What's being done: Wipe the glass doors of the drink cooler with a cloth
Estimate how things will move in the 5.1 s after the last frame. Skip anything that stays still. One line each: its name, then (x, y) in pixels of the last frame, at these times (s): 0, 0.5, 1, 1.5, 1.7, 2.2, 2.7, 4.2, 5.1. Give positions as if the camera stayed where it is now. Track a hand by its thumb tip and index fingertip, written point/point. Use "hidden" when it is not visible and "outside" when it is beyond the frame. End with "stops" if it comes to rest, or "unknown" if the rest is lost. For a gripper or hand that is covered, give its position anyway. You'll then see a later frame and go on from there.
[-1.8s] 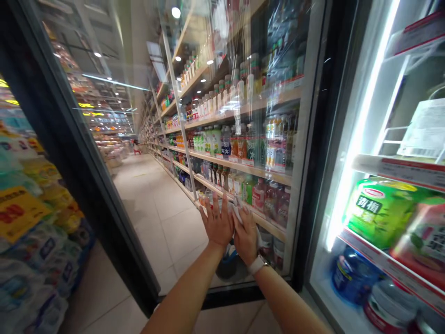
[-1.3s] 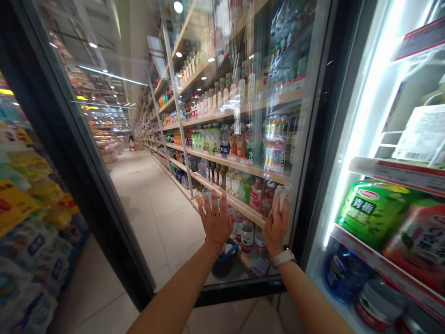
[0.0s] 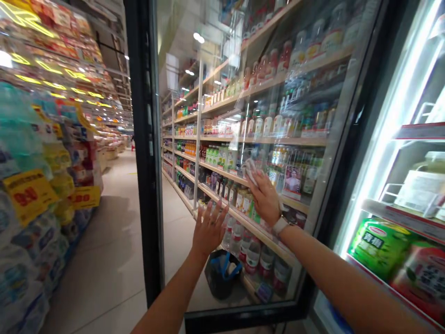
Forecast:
white cloth: (251, 171) (230, 205) (224, 218) (230, 156) (223, 207) (227, 133) (216, 214) (208, 182) (230, 204)
left hand: (225, 223)/(227, 207) (214, 196)/(210, 176) (217, 201)/(209, 177) (216, 193)/(209, 173) (215, 192)/(209, 173) (214, 191)/(209, 172) (199, 177)/(191, 155) (200, 182)/(189, 158) (198, 185)/(198, 165)
right hand: (256, 190)/(245, 177) (240, 213)/(227, 210) (232, 232)/(218, 230) (239, 170)/(224, 163) (229, 219)/(219, 216) (239, 152)/(223, 140) (225, 223)/(214, 221) (221, 196)/(204, 191) (240, 215)/(226, 212)

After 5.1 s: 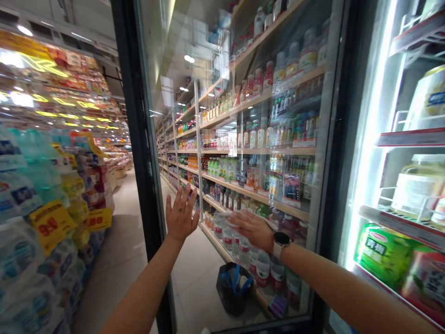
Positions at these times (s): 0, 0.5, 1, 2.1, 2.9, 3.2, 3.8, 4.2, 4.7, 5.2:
white cloth: (230, 221) (243, 171) (248, 225) (171, 158) (196, 184) (208, 167) (252, 165) (256, 206) (264, 181) (263, 238)
left hand: (198, 208)/(195, 192) (242, 199)/(234, 179) (244, 202)/(234, 180) (183, 205)/(165, 182) (189, 204)/(173, 183) (205, 204)/(189, 181) (234, 208)/(228, 186) (257, 210)/(252, 189) stops
right hand: (240, 231)/(227, 230) (255, 189)/(241, 176) (255, 236)/(243, 233) (194, 170)/(168, 163) (217, 191)/(197, 190) (227, 184)/(207, 175) (266, 181)/(249, 173) (265, 225)/(250, 216) (273, 201)/(262, 185) (264, 250)/(253, 236)

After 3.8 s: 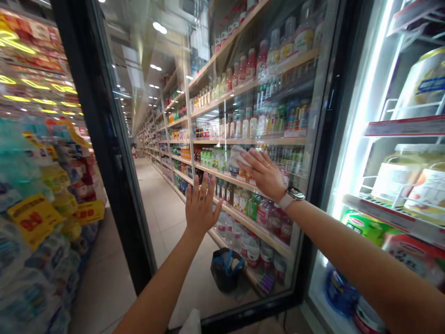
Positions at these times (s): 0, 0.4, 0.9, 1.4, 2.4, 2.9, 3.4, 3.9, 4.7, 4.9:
white cloth: (240, 158) (244, 198) (252, 173) (251, 228) (248, 196) (247, 226) (257, 171) (248, 205) (251, 192) (256, 173)
left hand: (221, 201)/(213, 180) (244, 203)/(239, 182) (243, 203)/(239, 184) (244, 203)/(239, 183) (244, 203)/(238, 184) (243, 203)/(239, 184) (237, 200)/(240, 184) stops
right hand: (253, 174)/(236, 166) (253, 216)/(238, 208) (261, 193)/(250, 178) (252, 239)/(241, 226) (252, 209)/(239, 201) (247, 239)/(238, 225) (256, 191)/(254, 172) (246, 223)/(243, 206) (245, 206)/(247, 190) (250, 187)/(254, 169)

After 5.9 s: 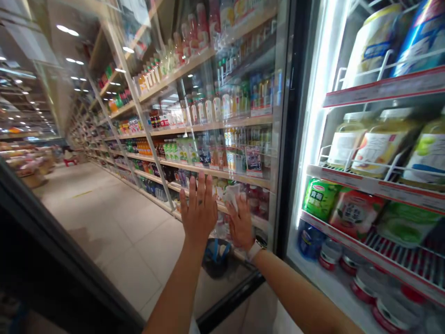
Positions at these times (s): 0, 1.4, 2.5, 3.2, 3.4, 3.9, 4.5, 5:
white cloth: (233, 196) (264, 179) (276, 199) (264, 206) (255, 211) (260, 213) (258, 210) (275, 206)
left hand: (214, 196)/(210, 178) (250, 205)/(252, 189) (250, 206)/(251, 190) (250, 207)/(251, 191) (252, 214)/(256, 199) (253, 218)/(257, 203) stops
right hand: (232, 215)/(226, 202) (258, 195)/(263, 180) (269, 212)/(275, 200) (258, 222)/(262, 208) (253, 227)/(254, 213) (253, 229)/(257, 217) (251, 227)/(256, 214) (266, 219)/(272, 207)

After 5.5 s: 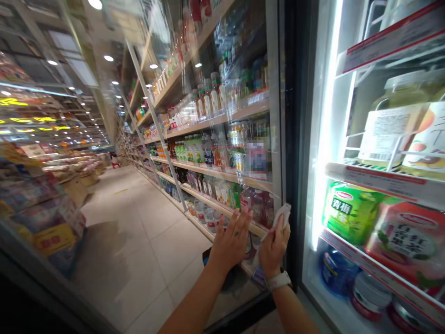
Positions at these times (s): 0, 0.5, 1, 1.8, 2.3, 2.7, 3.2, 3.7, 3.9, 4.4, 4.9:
white cloth: (282, 218) (269, 218) (258, 220) (282, 215) (275, 215) (255, 223) (261, 221) (280, 218) (256, 220) (268, 218) (280, 215)
right hand: (272, 230)/(281, 215) (262, 235)/(267, 219) (250, 242)/(251, 227) (273, 230)/(284, 215) (268, 234)/(274, 218) (242, 248)/(247, 232) (252, 242)/(259, 225) (269, 235)/(279, 219) (246, 245)/(252, 228) (259, 239)/(265, 221) (271, 231)/(279, 215)

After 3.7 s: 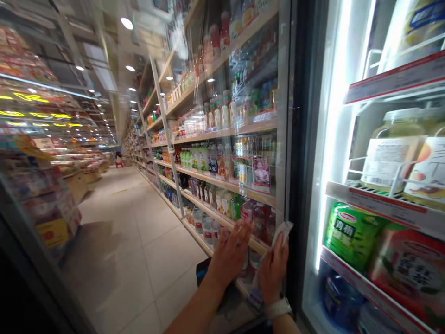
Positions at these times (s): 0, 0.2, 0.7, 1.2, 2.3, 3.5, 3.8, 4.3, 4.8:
white cloth: (282, 234) (258, 234) (270, 233) (282, 231) (262, 231) (252, 243) (282, 232) (233, 248) (252, 238)
left hand: (244, 245)/(251, 227) (246, 246)/(250, 227) (246, 246)/(250, 227) (244, 245)/(251, 227) (245, 246)/(250, 227) (246, 246)/(250, 228) (245, 246)/(253, 229) (222, 248)/(223, 231) (223, 248)/(224, 231)
right hand: (270, 251)/(281, 235) (246, 259)/(254, 242) (260, 254)/(267, 236) (273, 247)/(281, 231) (251, 256)/(255, 239) (237, 264)/(244, 246) (271, 251)/(279, 234) (231, 267)/(223, 253) (244, 260)/(248, 242)

